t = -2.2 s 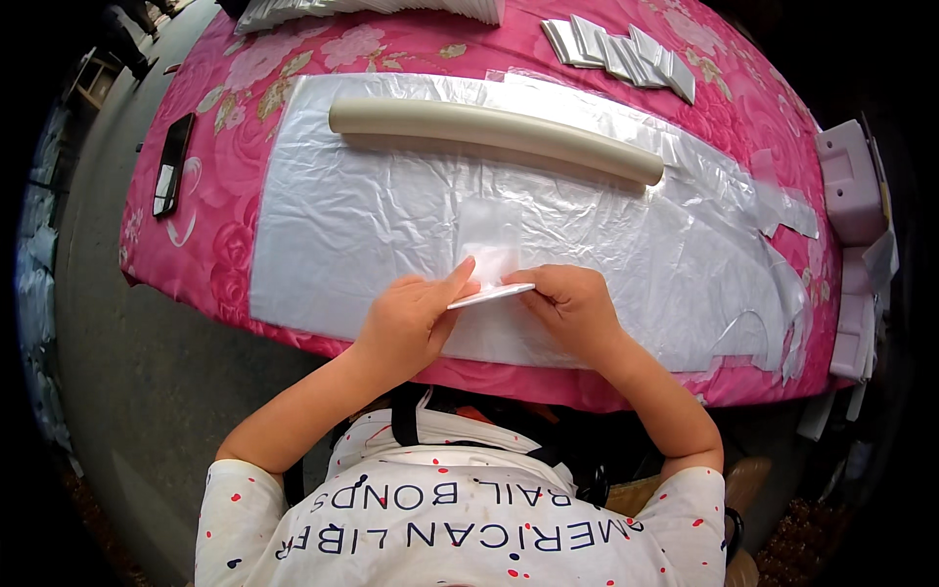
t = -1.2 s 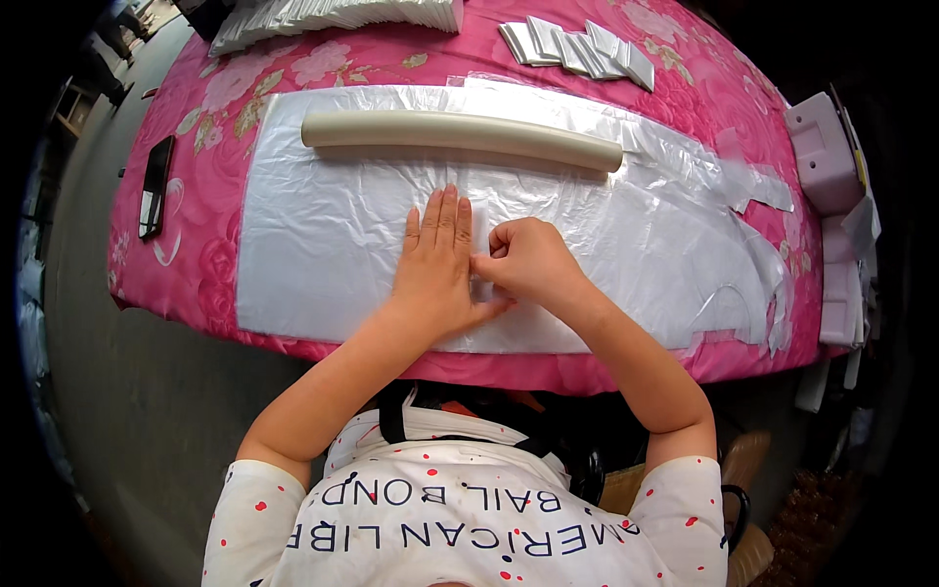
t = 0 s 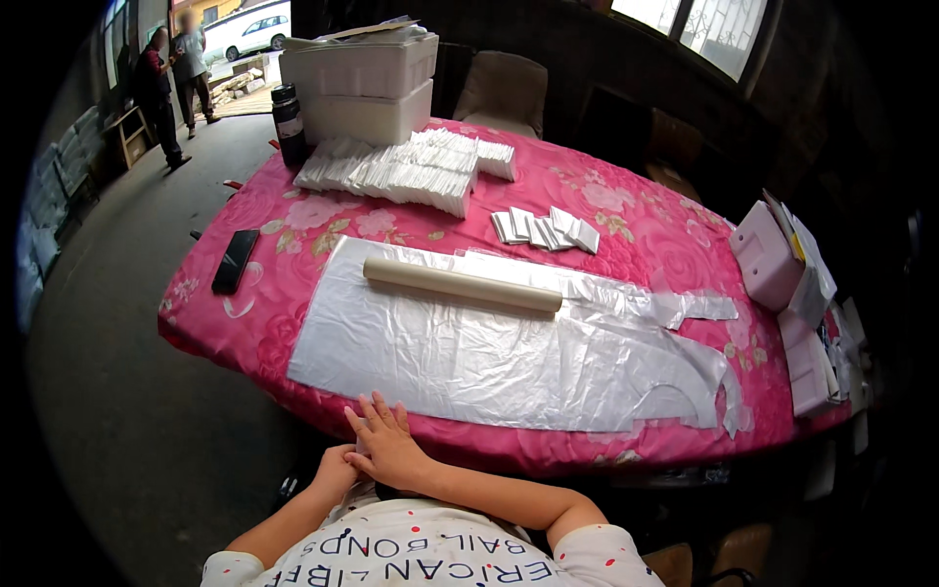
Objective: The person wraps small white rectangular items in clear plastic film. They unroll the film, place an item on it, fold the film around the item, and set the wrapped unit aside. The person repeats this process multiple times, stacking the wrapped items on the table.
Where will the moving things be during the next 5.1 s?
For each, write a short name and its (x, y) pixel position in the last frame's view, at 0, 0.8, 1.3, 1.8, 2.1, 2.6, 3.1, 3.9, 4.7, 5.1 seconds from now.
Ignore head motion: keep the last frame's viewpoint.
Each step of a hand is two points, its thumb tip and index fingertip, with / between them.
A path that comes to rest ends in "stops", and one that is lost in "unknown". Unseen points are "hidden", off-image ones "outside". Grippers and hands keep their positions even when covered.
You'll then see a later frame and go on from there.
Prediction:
small white wrapped packet: (446, 326) (440, 283) (476, 246) hidden hidden hidden hidden hidden hidden hidden
bunch of white wrapped packets: (544, 229) (544, 229) (542, 248) (522, 242) (509, 238) (497, 342) (494, 355) (501, 363) (496, 368) (498, 360)
left hand: (367, 454)/(375, 454) (433, 280)/(437, 283) (476, 238)/(474, 235) (528, 217)/(522, 232) (520, 217)/(515, 225) (501, 376)/(497, 323) (498, 403)/(468, 316) (490, 394)/(488, 326) (484, 390)/(488, 323) (496, 395)/(479, 313)
right hand: (349, 456)/(347, 410) (543, 308)/(540, 302) (592, 238)/(602, 238) (531, 227)/(542, 223) (520, 230)/(525, 219) (487, 369)/(511, 316) (485, 394)/(519, 324) (524, 379)/(540, 330) (560, 330)/(554, 323) (553, 345)/(499, 329)

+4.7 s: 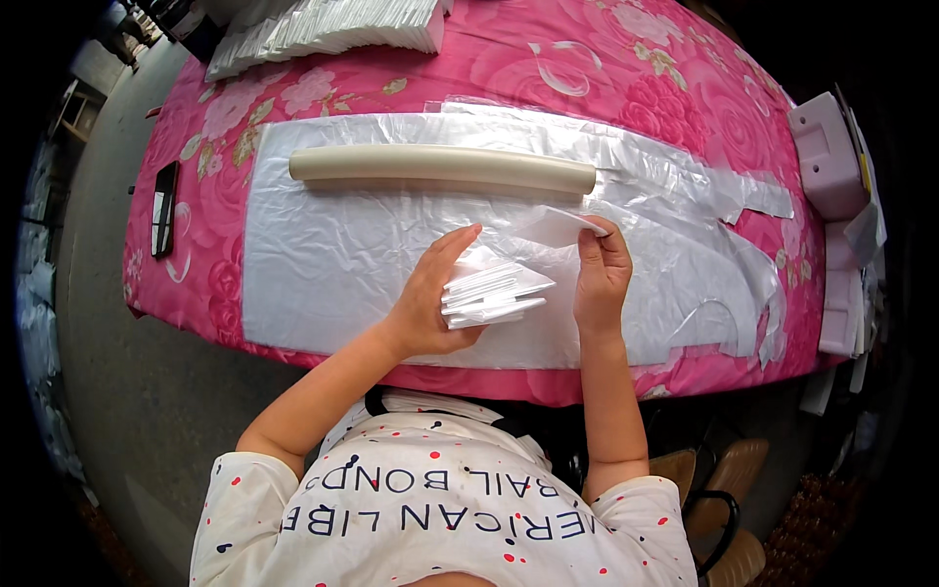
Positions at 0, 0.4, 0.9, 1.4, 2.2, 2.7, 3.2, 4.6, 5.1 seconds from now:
bunch of white wrapped packets: (490, 289) (489, 288) (487, 281) (497, 280) (529, 265) outside outside outside outside
left hand: (477, 313)/(474, 227) (494, 320)/(457, 218) (495, 324)/(455, 221) (495, 350)/(439, 215) (497, 301)/(513, 240) (503, 34)/(462, 3) (488, 13)/(435, 10) (492, 99)/(477, 54) (483, 102)/(474, 54)
right hand: (586, 233)/(577, 220) (577, 285)/(492, 227) (509, 312)/(473, 262) (493, 323)/(526, 229) (541, 286)/(539, 249) (509, 11)/outside (485, 56)/(496, 22) (463, 32)/outside (484, 35)/outside

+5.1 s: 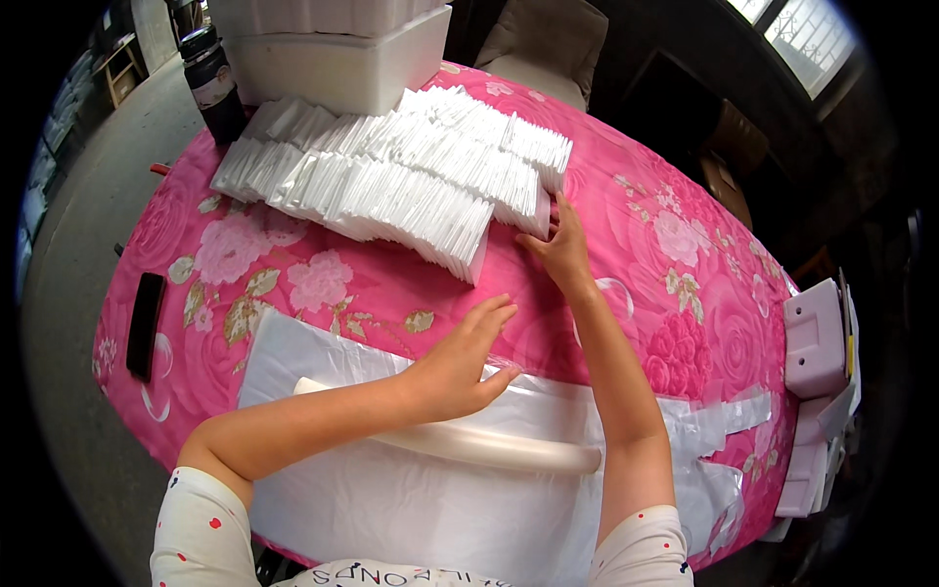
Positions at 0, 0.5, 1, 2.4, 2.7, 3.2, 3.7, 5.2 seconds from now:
long cream-colored roll: (449, 440) (449, 440) (435, 436) (533, 540) (533, 550) (533, 550) (532, 544) (530, 527)
thin translucent plastic sheet: (484, 490) (484, 490) (484, 490) (534, 488) (545, 549) (431, 481) (430, 517) (437, 463)
left hand: (511, 371)/(514, 306) (486, 379)/(488, 313) (420, 483)/(432, 435) outside/(555, 568) (525, 583)/(528, 564) (294, 464)/(300, 444) (510, 548)/(536, 521) (516, 542)/(524, 503)
right hand: (519, 234)/(557, 191) (525, 241)/(559, 205) (525, 431)/(531, 388) (681, 526)/(690, 530) outside (671, 528)/(696, 522) outside (301, 466)/(301, 423)

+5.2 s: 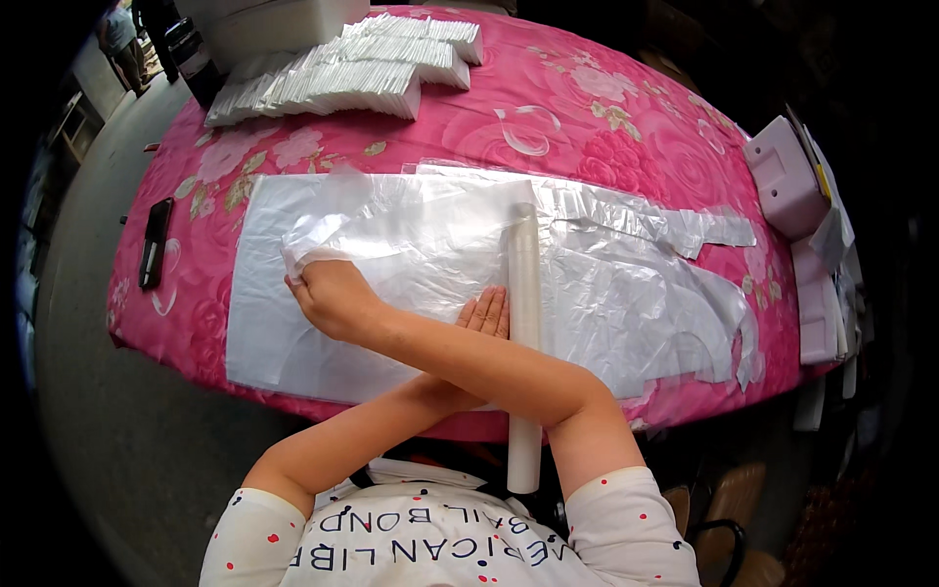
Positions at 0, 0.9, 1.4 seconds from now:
thin translucent plastic sheet: (411, 271) (397, 303) (486, 300)
left hand: (511, 357)/(505, 304) (323, 332)/(276, 280) (323, 337)/(272, 288)
right hand: (287, 282)/(288, 249) (536, 218)/(559, 181) (646, 206)/(665, 183)

